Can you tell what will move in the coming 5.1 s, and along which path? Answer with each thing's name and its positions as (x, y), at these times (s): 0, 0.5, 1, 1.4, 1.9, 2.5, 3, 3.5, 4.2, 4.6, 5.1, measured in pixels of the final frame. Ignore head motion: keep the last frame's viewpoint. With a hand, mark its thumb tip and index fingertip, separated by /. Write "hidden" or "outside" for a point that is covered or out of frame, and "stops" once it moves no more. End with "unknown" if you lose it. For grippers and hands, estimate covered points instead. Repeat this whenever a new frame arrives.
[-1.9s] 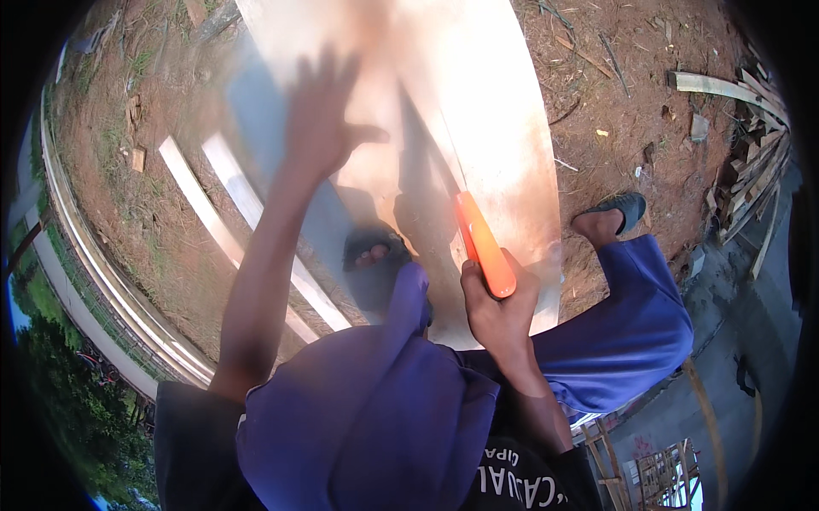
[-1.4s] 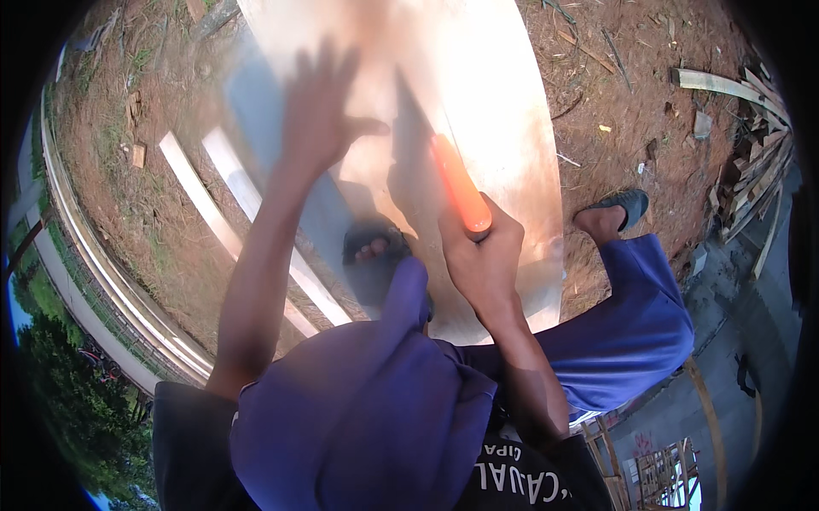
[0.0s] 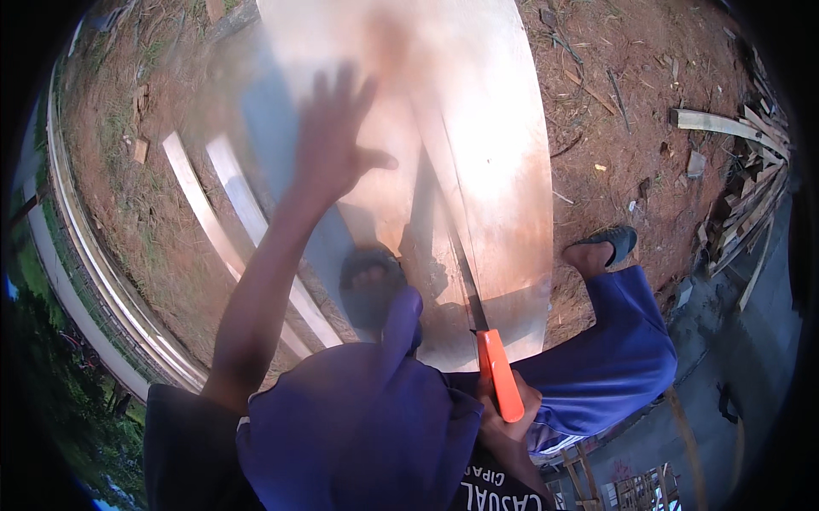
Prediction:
hand saw with orange handle: (481, 319) (459, 352) (445, 346) (456, 280) (464, 231) (486, 318) (477, 269) (464, 239) (486, 363) (454, 222) (446, 190)
right hand: (479, 375)/(484, 372) (467, 399)/(476, 398) (466, 403)/(473, 401) (465, 340)/(468, 336) (463, 304)/(467, 309) (479, 371)/(484, 369) (469, 328)/(475, 331) (462, 303)/(468, 306) (484, 411)/(490, 408) (462, 296)/(465, 302) (452, 266)/(458, 272)

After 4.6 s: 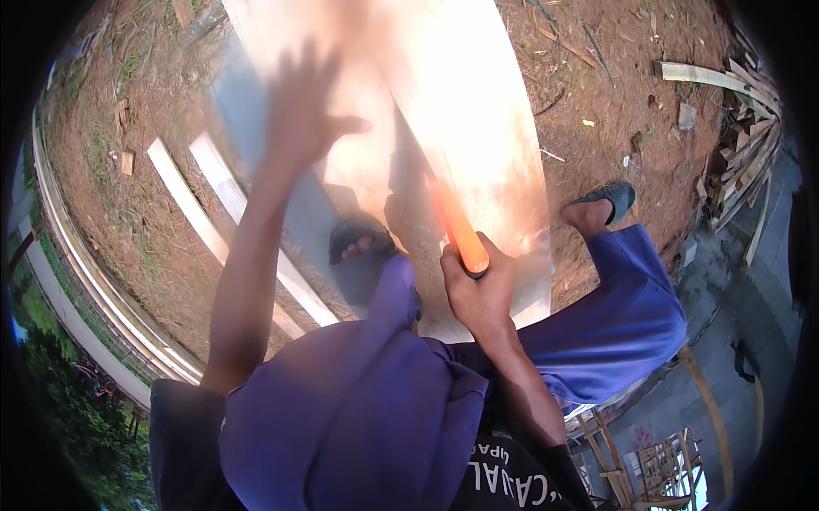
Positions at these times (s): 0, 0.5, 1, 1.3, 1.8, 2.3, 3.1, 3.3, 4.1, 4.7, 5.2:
hand saw with orange handle: (440, 187) (420, 157) (426, 157) (485, 322) (489, 325) (488, 330) (459, 186) (488, 286) (424, 179) stops
large plywood sheet: (409, 125) (409, 125) (409, 125) (409, 125) (409, 125) (409, 125) (409, 125) (409, 125) (398, 110) (389, 93) (394, 107)
right hand: (454, 258)/(457, 264) (439, 227)/(447, 234) (446, 235)/(455, 246) (490, 372)/(495, 367) (493, 377)/(499, 375) (492, 385)/(499, 382) (430, 261)/(445, 259) (456, 339)/(468, 340) (544, 187)/(557, 182) (525, 193)/(523, 216) (530, 189)/(531, 208)

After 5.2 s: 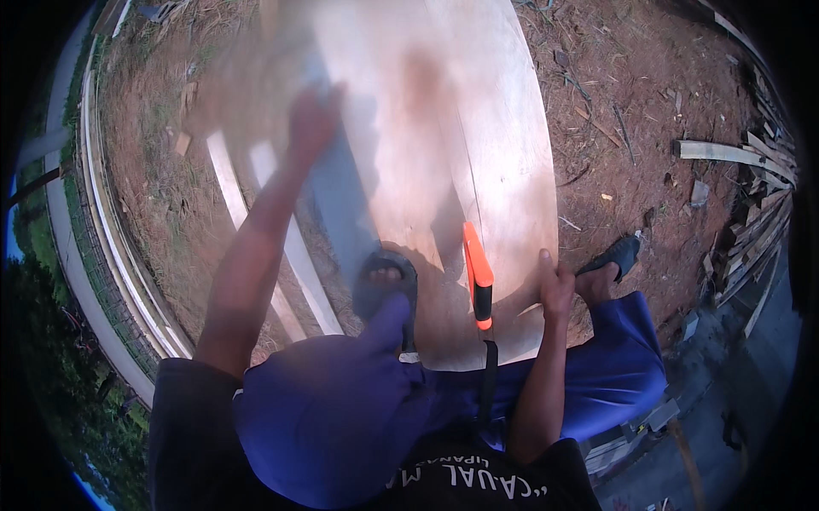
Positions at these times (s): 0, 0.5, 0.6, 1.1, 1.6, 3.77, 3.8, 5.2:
hand saw with orange handle: (472, 243) (472, 243) (472, 243) (472, 243) (472, 243) (499, 98) (510, 120) (512, 286)
large plywood sheet: (445, 164) (451, 160) (451, 158) (449, 168) (452, 162) (442, 111) stops
left hand: (344, 92)/(324, 86) (338, 57)/(329, 70) (333, 47)/(324, 60) (347, 63)/(334, 60) (359, 55)/(343, 44) (354, 60)/(338, 36) (357, 60)/(343, 38) (386, 59)/(350, 33)
right hand: (546, 252)/(543, 269) (549, 235)/(550, 261) (547, 224)/(549, 251) (541, 165)/(546, 199) (534, 106)/(547, 139) (515, 100)/(508, 61) (513, 143)/(514, 99) (506, 346)/(524, 301)

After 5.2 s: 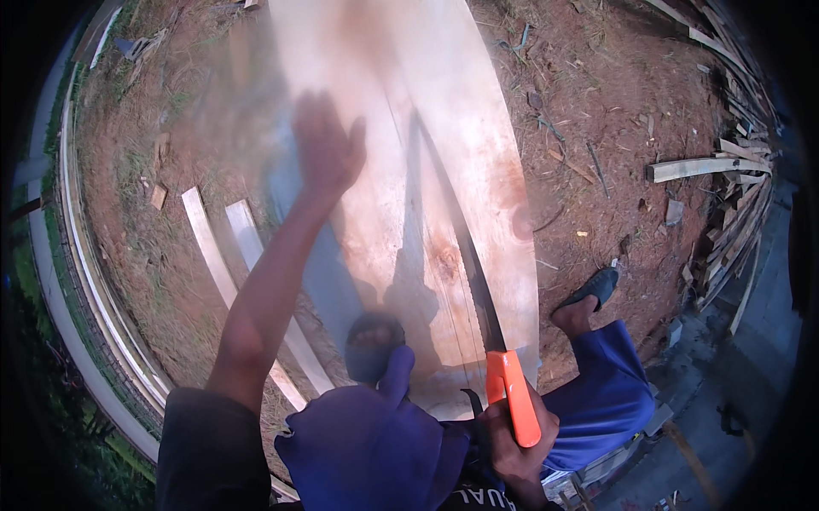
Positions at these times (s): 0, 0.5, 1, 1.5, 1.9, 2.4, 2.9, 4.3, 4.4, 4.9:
hand saw with orange handle: (495, 342) (456, 137) (462, 175) (486, 291) (490, 303) (450, 196) (428, 113) (474, 209) (449, 117) (490, 253)
right hand: (495, 410)/(509, 370) (464, 204)/(466, 172) (480, 239)/(480, 218) (488, 335)/(495, 291) (497, 354)/(504, 311) (462, 259)/(466, 226) (444, 170)/(451, 172) (479, 268)/(478, 268) (452, 170)/(453, 180) (490, 311)/(491, 312)

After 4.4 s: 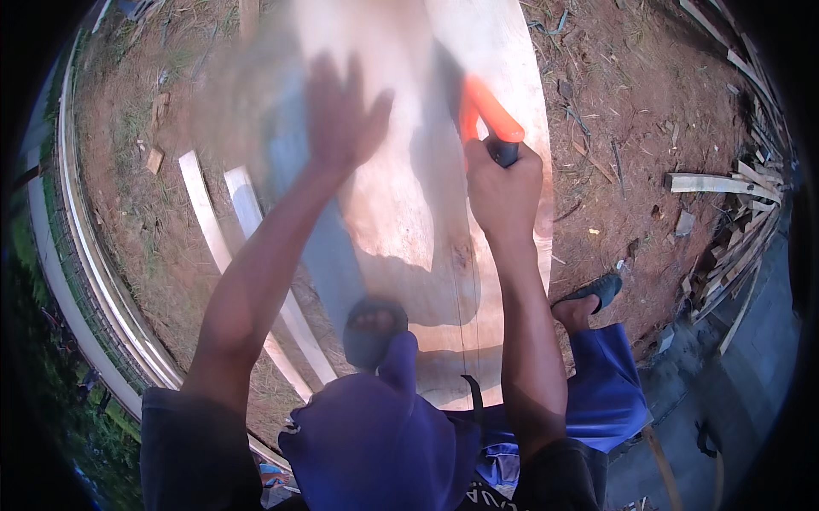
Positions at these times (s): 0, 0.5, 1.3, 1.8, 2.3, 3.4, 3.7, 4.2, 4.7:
hand saw with orange handle: (470, 96) (502, 248) (464, 85) (462, 147) (502, 283) (510, 319) (458, 97) (454, 118) (472, 204)
right hand: (472, 158)/(471, 168) (499, 312)/(499, 313) (456, 158)/(463, 167) (462, 231)/(471, 236) (495, 332)/(503, 337) (510, 368)/(510, 369) (458, 184)/(466, 190) (457, 204)/(463, 208) (473, 281)/(481, 280)

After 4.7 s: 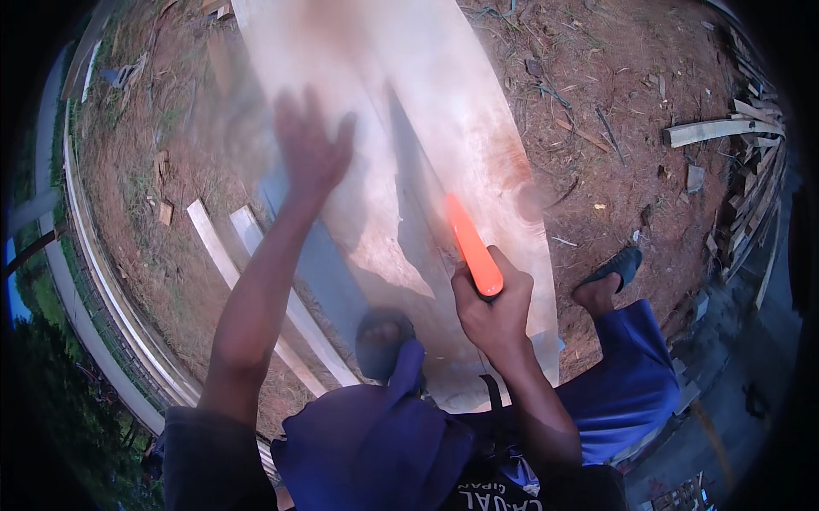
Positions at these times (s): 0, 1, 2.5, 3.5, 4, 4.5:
hand saw with orange handle: (452, 201) (503, 326) (423, 112) (457, 222) (503, 334) (504, 341)
right hand: (464, 278)/(473, 275) (505, 375)/(511, 377) (436, 184)/(447, 187) (467, 296)/(475, 293) (500, 375)/(507, 374) (503, 386)/(512, 389)

